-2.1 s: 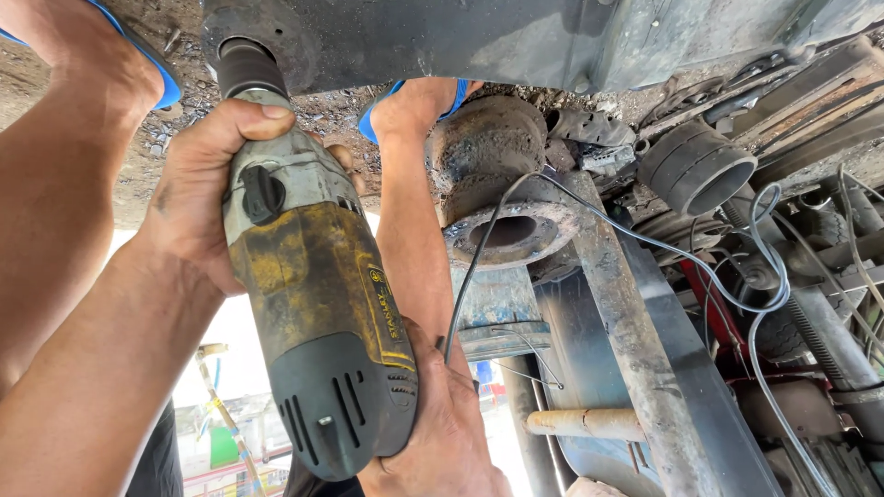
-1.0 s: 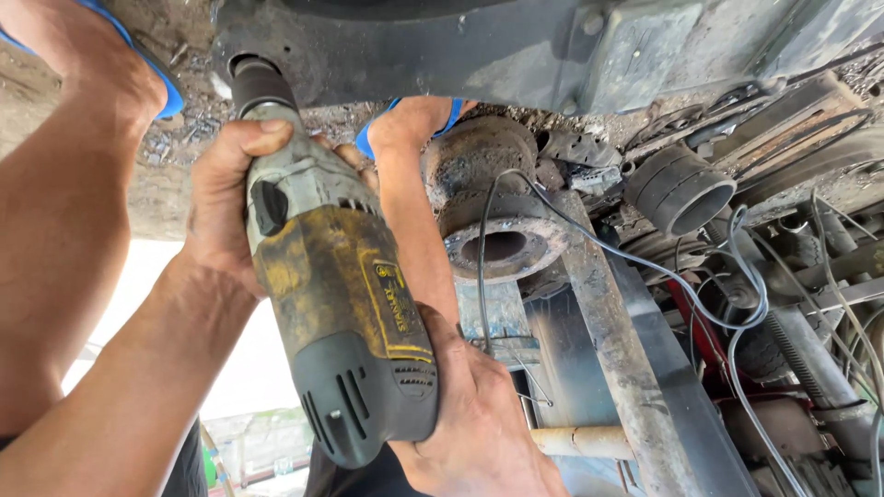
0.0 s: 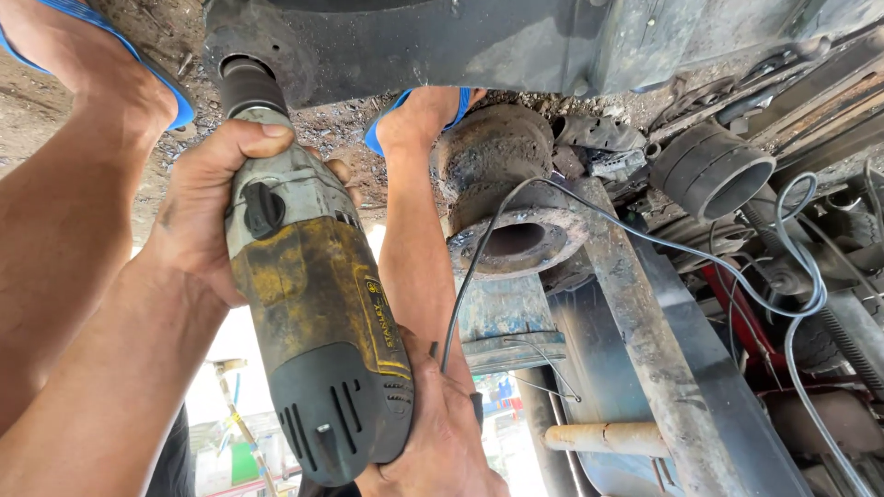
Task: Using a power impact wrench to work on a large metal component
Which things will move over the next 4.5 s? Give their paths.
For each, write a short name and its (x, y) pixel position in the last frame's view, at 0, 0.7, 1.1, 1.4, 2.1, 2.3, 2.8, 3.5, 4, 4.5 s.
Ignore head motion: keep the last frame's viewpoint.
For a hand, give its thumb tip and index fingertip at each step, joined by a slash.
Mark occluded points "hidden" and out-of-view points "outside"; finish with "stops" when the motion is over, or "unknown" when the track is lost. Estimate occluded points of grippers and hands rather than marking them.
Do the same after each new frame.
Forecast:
yellow and grey Stanley power drill: (304, 276) (345, 324) (338, 322) (305, 264) (310, 241) (311, 237) (325, 244) (326, 245) (325, 243) (332, 243)
left hand: (281, 136)/(310, 169) (308, 168)/(322, 195) (255, 171)/(341, 196) (185, 118)/(290, 138) (194, 105)/(264, 103) (195, 104)/(275, 96) (214, 110)/(281, 105) (217, 107)/(285, 100) (219, 108)/(295, 93) (229, 113)/(287, 103)
right hand: (357, 438)/(397, 311) (421, 457)/(452, 363) (421, 480)/(482, 358) (432, 459)/(462, 312) (470, 437)/(456, 278) (457, 447)/(465, 282) (464, 441)/(467, 282) (438, 436)/(477, 288) (438, 415)/(469, 286) (439, 445)/(480, 288)

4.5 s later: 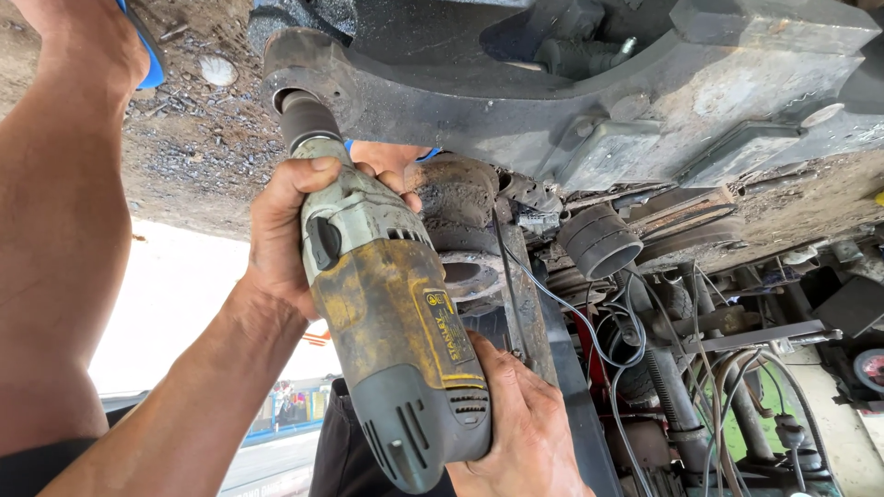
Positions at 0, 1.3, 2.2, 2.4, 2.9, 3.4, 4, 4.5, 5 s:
yellow and grey Stanley power drill: (378, 286) (381, 332) (368, 288) stops
left hand: (329, 174)/(373, 175) (338, 211)/(380, 218) (320, 170)/(389, 188) (315, 168)/(387, 186) (317, 170)/(386, 186) (320, 169)/(389, 190) (314, 173)/(375, 176) (329, 170)/(389, 191) (335, 168)/(391, 194)
right hand: (430, 450)/(471, 333) outside/(482, 377) (430, 461)/(461, 331) (428, 467)/(459, 331) (431, 455)/(458, 332) (408, 451)/(460, 336) (417, 456)/(465, 340) (427, 467)/(466, 341) (414, 454)/(467, 344)

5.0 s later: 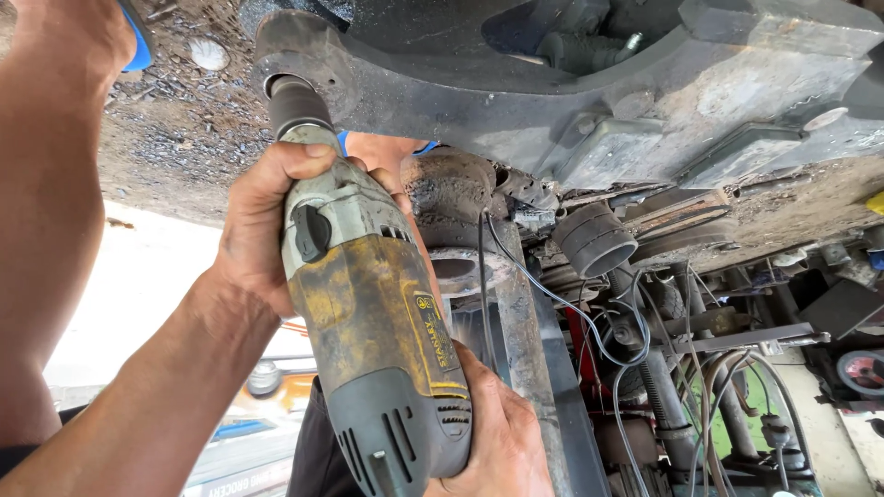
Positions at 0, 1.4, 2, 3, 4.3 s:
right hand: (402, 452)/(460, 341) (395, 453)/(445, 334) (399, 451)/(443, 333) (391, 456)/(443, 332) (385, 445)/(441, 330)

